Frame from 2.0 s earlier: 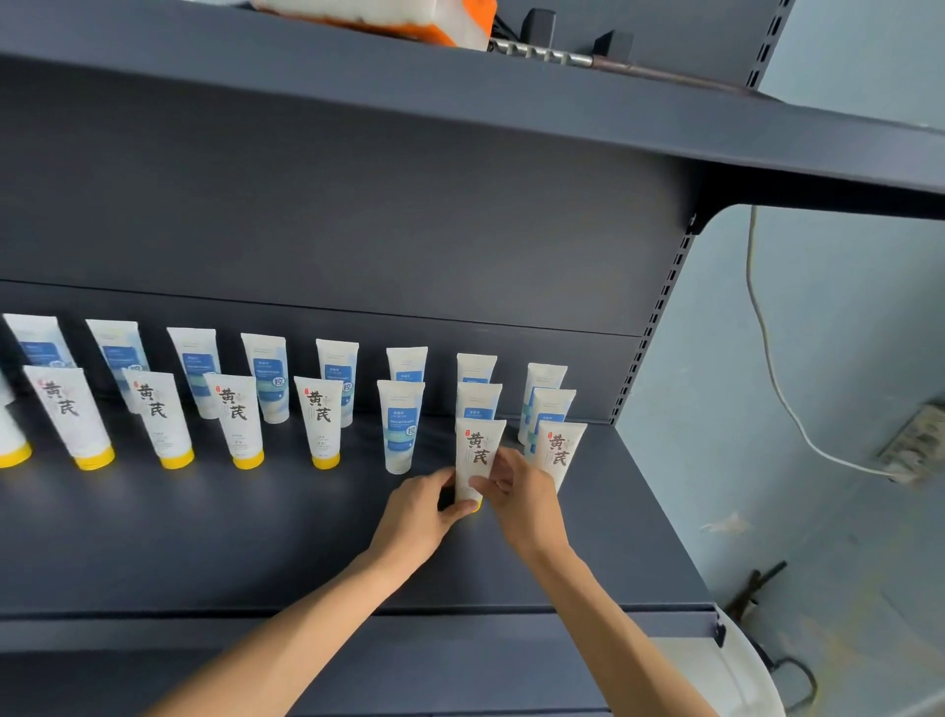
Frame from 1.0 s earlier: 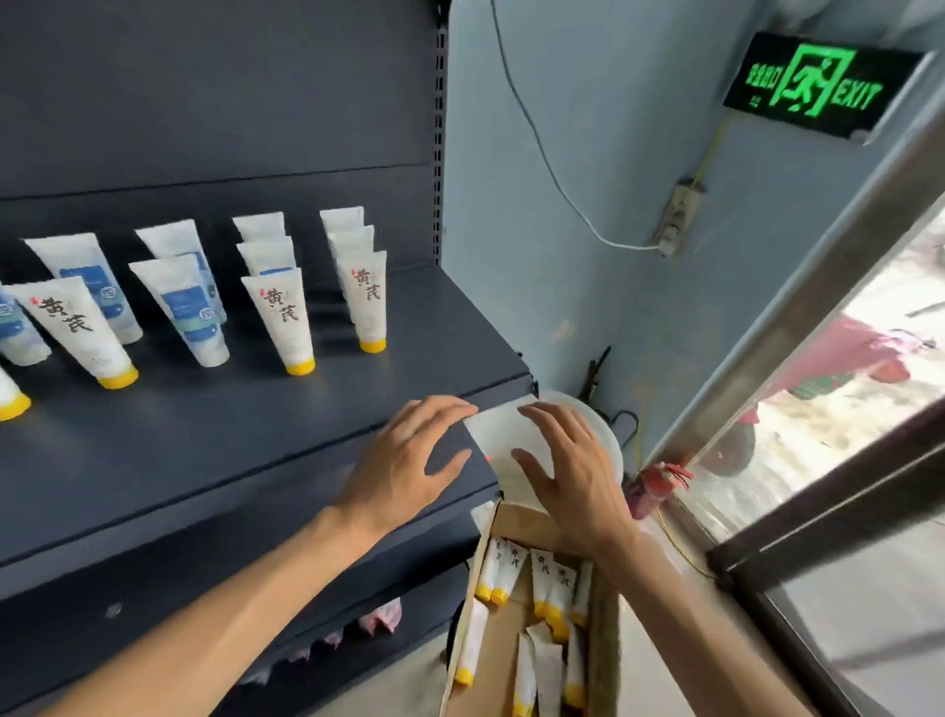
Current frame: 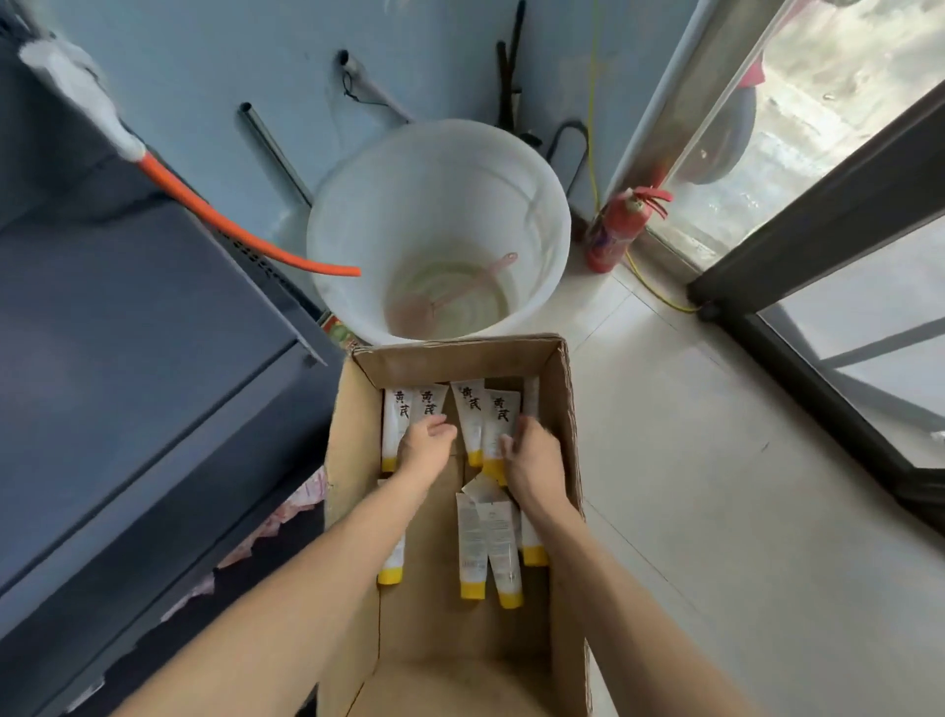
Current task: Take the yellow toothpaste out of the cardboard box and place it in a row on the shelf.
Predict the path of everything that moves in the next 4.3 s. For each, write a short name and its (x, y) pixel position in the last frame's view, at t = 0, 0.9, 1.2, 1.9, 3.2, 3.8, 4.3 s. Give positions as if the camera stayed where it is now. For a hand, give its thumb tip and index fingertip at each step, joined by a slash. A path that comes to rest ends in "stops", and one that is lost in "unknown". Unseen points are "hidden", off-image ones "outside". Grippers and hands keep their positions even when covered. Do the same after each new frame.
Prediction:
white toothpaste tube with yellow cap: (499, 430) (476, 493) (398, 544) hidden hidden hidden hidden
white toothpaste tube with yellow cap: (470, 420) (446, 480) (334, 531) hidden hidden hidden hidden
left hand: (452, 430)/(444, 420) (444, 484)/(432, 462) (338, 532)/(338, 511) unknown
right hand: (505, 435)/(514, 429) (468, 521)/(468, 479) (366, 587)/(376, 520) unknown

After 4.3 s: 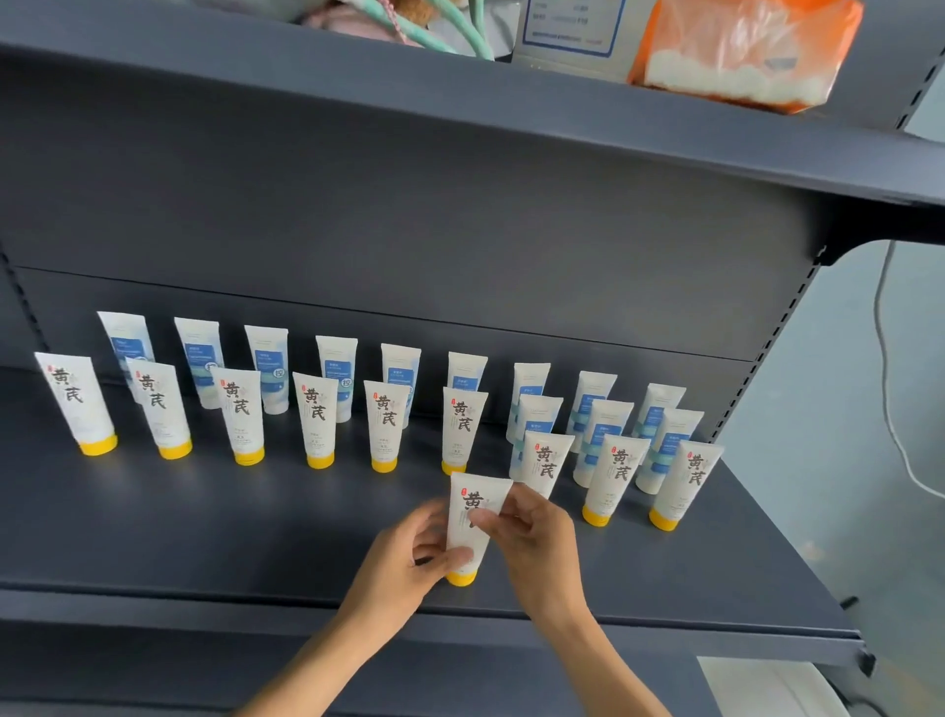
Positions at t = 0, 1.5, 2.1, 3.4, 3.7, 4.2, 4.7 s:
white toothpaste tube with yellow cap: (471, 526) (459, 475) stops
left hand: (470, 552)/(465, 504) (449, 514)/(443, 473) (578, 592)/(576, 526) outside outside outside outside
right hand: (475, 512)/(476, 502) (477, 493)/(492, 465) (634, 600)/(641, 535) outside outside outside outside

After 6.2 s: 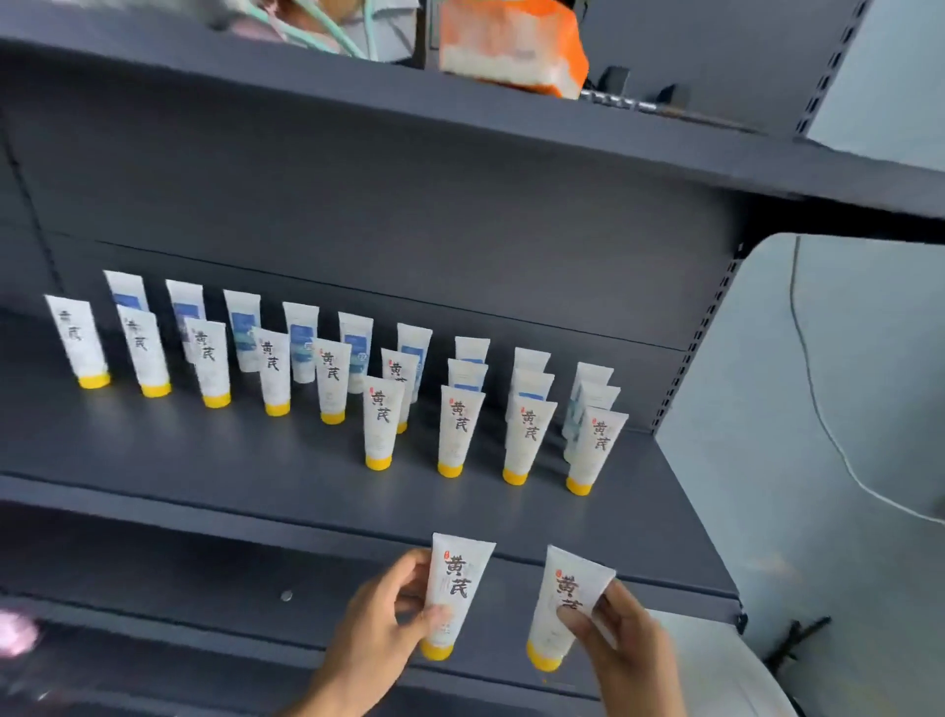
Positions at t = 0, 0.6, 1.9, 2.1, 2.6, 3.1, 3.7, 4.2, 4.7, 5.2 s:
white toothpaste tube with yellow cap: (564, 606) (366, 457) (319, 418) (328, 417) stops
white toothpaste tube with yellow cap: (452, 593) (260, 455) (209, 451) (212, 453) (190, 440) (193, 418) (228, 400) stops
left hand: (446, 619)/(448, 562) (265, 475)/(260, 438) (209, 468)/(210, 435) (211, 472)/(214, 438) (205, 463)/(202, 413) (190, 458)/(198, 426) (226, 437)/(235, 410) (229, 439)/(236, 413) (197, 445)/(210, 416) (321, 531)/(346, 484)
right hand: (558, 621)/(563, 581) (356, 458)/(352, 434) (307, 437)/(316, 409) (298, 448)/(333, 417) (193, 438)/(201, 414) (196, 410)/(195, 393) (233, 393)/(227, 383) (237, 396)/(244, 390) (252, 441)/(275, 412) (359, 556)/(400, 520)

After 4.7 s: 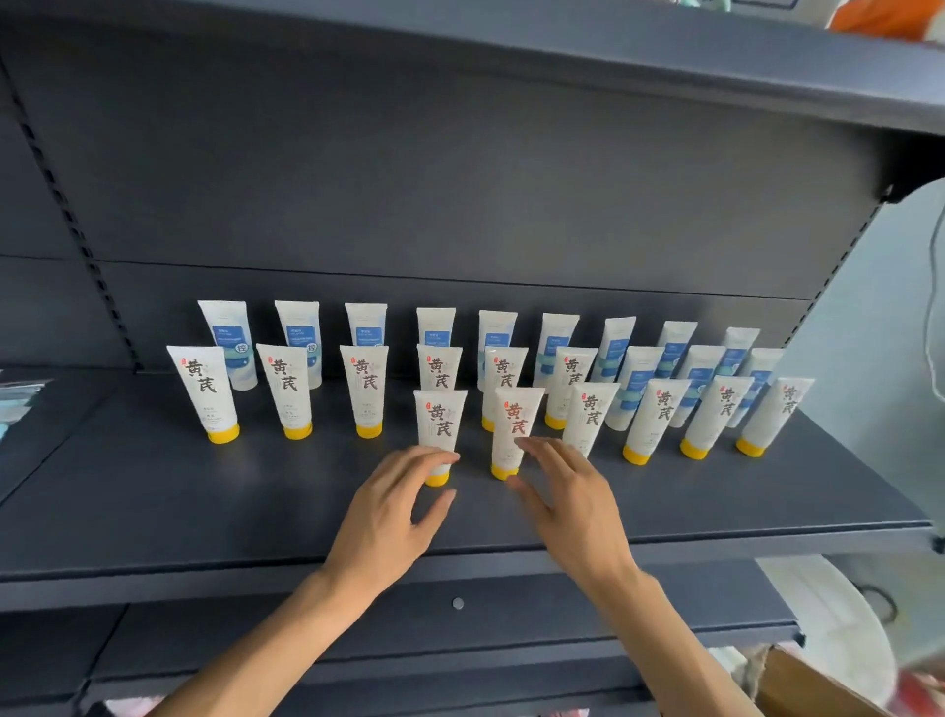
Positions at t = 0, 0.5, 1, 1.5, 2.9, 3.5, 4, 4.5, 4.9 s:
white toothpaste tube with yellow cap: hidden hidden outside hidden outside outside outside (845, 652) (812, 584)
white toothpaste tube with yellow cap: hidden hidden outside outside outside outside (836, 715) (811, 637) (685, 594)
left hand: (449, 494)/(451, 458) (644, 559)/(649, 506) (861, 696)/(861, 649) outside outside outside outside/(814, 699) (813, 668)/(791, 627) (704, 628)/(651, 571)
right hand: (513, 477)/(519, 441) (696, 576)/(706, 529) outside/(915, 679) outside outside outside outside outside (748, 592)/(762, 561)

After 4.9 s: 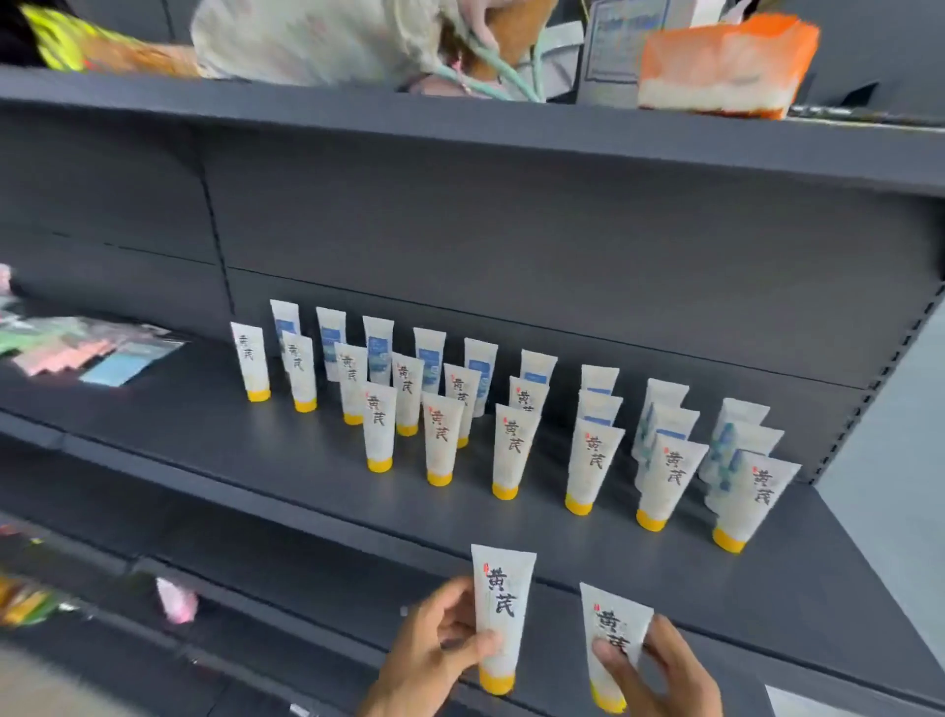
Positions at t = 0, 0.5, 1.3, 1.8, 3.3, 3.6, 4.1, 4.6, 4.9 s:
white toothpaste tube with yellow cap: (611, 645) (437, 522) (333, 439) (316, 414) (338, 409) stops
white toothpaste tube with yellow cap: (501, 616) (309, 496) (256, 423) (237, 406) (224, 422) (228, 423) (243, 392) stops
left hand: (498, 650)/(492, 591) (316, 520)/(321, 480) (260, 445)/(264, 413) (243, 426)/(247, 396) (243, 446)/(250, 412) (242, 453)/(246, 418) (252, 428)/(259, 406) (258, 426)/(269, 404) (258, 426)/(268, 402)
right hand: (589, 656)/(598, 619) (425, 531)/(431, 513) (323, 436)/(329, 420) (304, 409)/(307, 397) (235, 416)/(240, 392) (250, 417)/(241, 398) (260, 390)/(252, 376) stops

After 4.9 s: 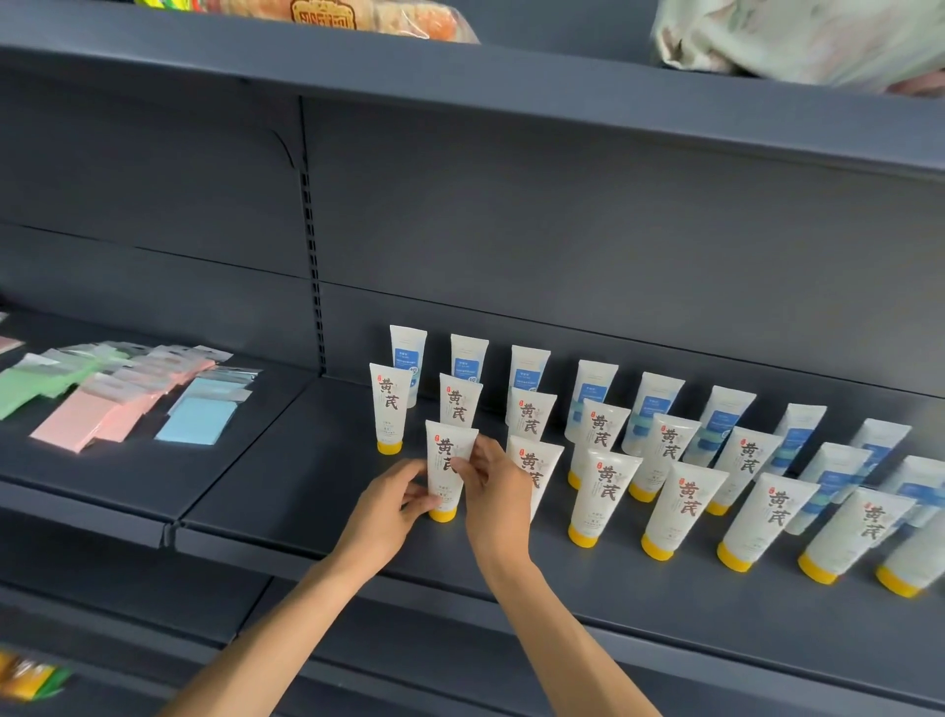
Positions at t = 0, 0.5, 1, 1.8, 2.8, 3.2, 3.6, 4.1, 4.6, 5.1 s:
left hand: (436, 502)/(444, 470) (433, 514)/(425, 476) (502, 567)/(511, 515) outside outside outside outside outside outside outside
right hand: (459, 460)/(455, 442) (462, 480)/(458, 474) (552, 575)/(565, 527) outside outside outside outside outside outside outside

